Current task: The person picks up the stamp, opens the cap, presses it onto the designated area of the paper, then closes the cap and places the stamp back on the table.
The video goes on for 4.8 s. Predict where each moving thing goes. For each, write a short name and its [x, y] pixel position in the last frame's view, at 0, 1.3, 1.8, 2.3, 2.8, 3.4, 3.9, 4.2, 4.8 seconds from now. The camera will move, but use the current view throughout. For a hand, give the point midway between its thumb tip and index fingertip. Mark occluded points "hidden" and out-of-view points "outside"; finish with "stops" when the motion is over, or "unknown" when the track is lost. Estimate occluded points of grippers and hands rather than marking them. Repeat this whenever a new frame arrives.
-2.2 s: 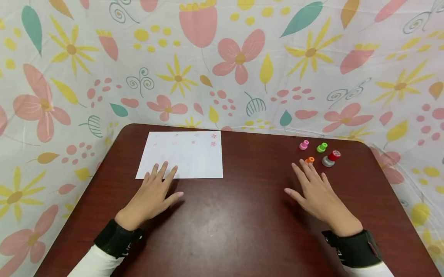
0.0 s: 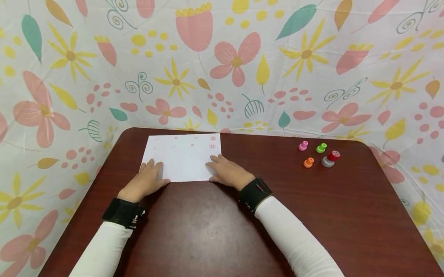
white paper sheet: [182, 157] [202, 160] [211, 162] [224, 162] [232, 163] [246, 163] [252, 164] stops
left hand: [171, 172] [188, 177] [197, 177] [209, 177] [218, 179] [230, 180] [235, 182] stops
right hand: [215, 172] [234, 176] [244, 178] [256, 182] [266, 184] [279, 186] [286, 186] [288, 187] [296, 176]

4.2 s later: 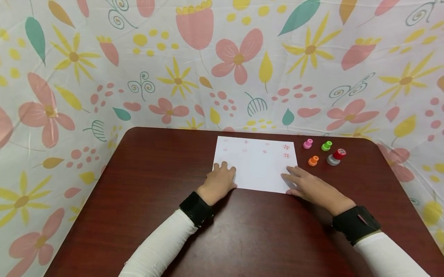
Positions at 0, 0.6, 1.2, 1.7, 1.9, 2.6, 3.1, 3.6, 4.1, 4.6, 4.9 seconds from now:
orange stamp: [314, 160] [314, 160] [314, 160] [312, 160] [313, 160] [305, 158] [278, 153] [258, 152] [246, 155] [242, 157] [241, 157]
left hand: [240, 182] [241, 180] [241, 176] [234, 182] [228, 185] [222, 179] [224, 168] [231, 155] [245, 155] stops
right hand: [292, 186] [300, 175] [318, 160] [317, 161] [318, 162] [309, 160] [282, 155] [262, 154] [250, 157] [246, 158] [245, 159]

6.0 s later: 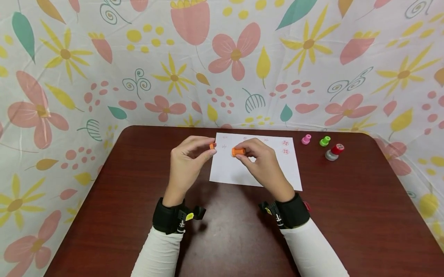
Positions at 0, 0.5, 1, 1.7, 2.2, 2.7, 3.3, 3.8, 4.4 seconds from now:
orange stamp: [238, 152] [229, 148] [224, 148] [220, 152] [219, 156] hidden hidden hidden [238, 141]
orange stamp cap: [212, 146] [208, 145] [204, 143] stops
left hand: [221, 146] [218, 145] [213, 143] stops
right hand: [241, 154] [233, 150] [229, 149] [227, 152] [227, 153] [227, 153] [227, 154] [227, 152] [240, 144]

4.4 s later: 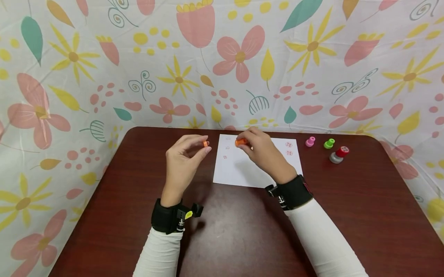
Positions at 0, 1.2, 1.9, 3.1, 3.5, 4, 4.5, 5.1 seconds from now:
orange stamp: [241, 142] [259, 148] [247, 155] [245, 156] [240, 157] [212, 142] [193, 130] [184, 132]
orange stamp cap: [206, 144] [225, 149] [235, 155] [238, 158] hidden hidden hidden hidden
left hand: [216, 143] [234, 150] [246, 156] [250, 156] [246, 157] [220, 143] [201, 132] [192, 134]
right hand: [244, 145] [263, 151] [253, 158] [252, 157] [250, 159] [257, 157] stops

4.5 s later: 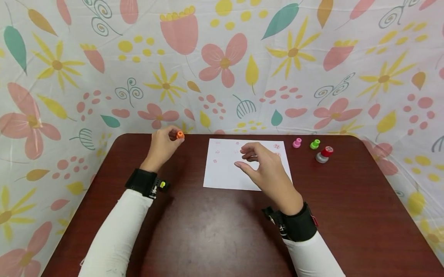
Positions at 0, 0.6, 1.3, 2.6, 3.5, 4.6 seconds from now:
orange stamp: [180, 135] [172, 137] [172, 139] stops
pink stamp: [297, 142] [297, 142] [297, 142] hidden [292, 145] [253, 148]
left hand: [189, 136] [181, 139] [182, 137] [216, 173] [231, 180] [242, 154]
right hand: [246, 158] [244, 160] [267, 149] [302, 141] [299, 144] [260, 149]

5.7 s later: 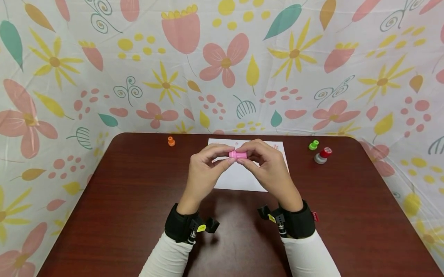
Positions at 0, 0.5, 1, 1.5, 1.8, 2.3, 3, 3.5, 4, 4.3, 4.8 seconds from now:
pink stamp cap: [231, 155] [230, 154] [220, 149] [218, 149] [213, 147] [209, 146] stops
left hand: [241, 155] [239, 154] [229, 149] [226, 148] [222, 148] [218, 147] stops

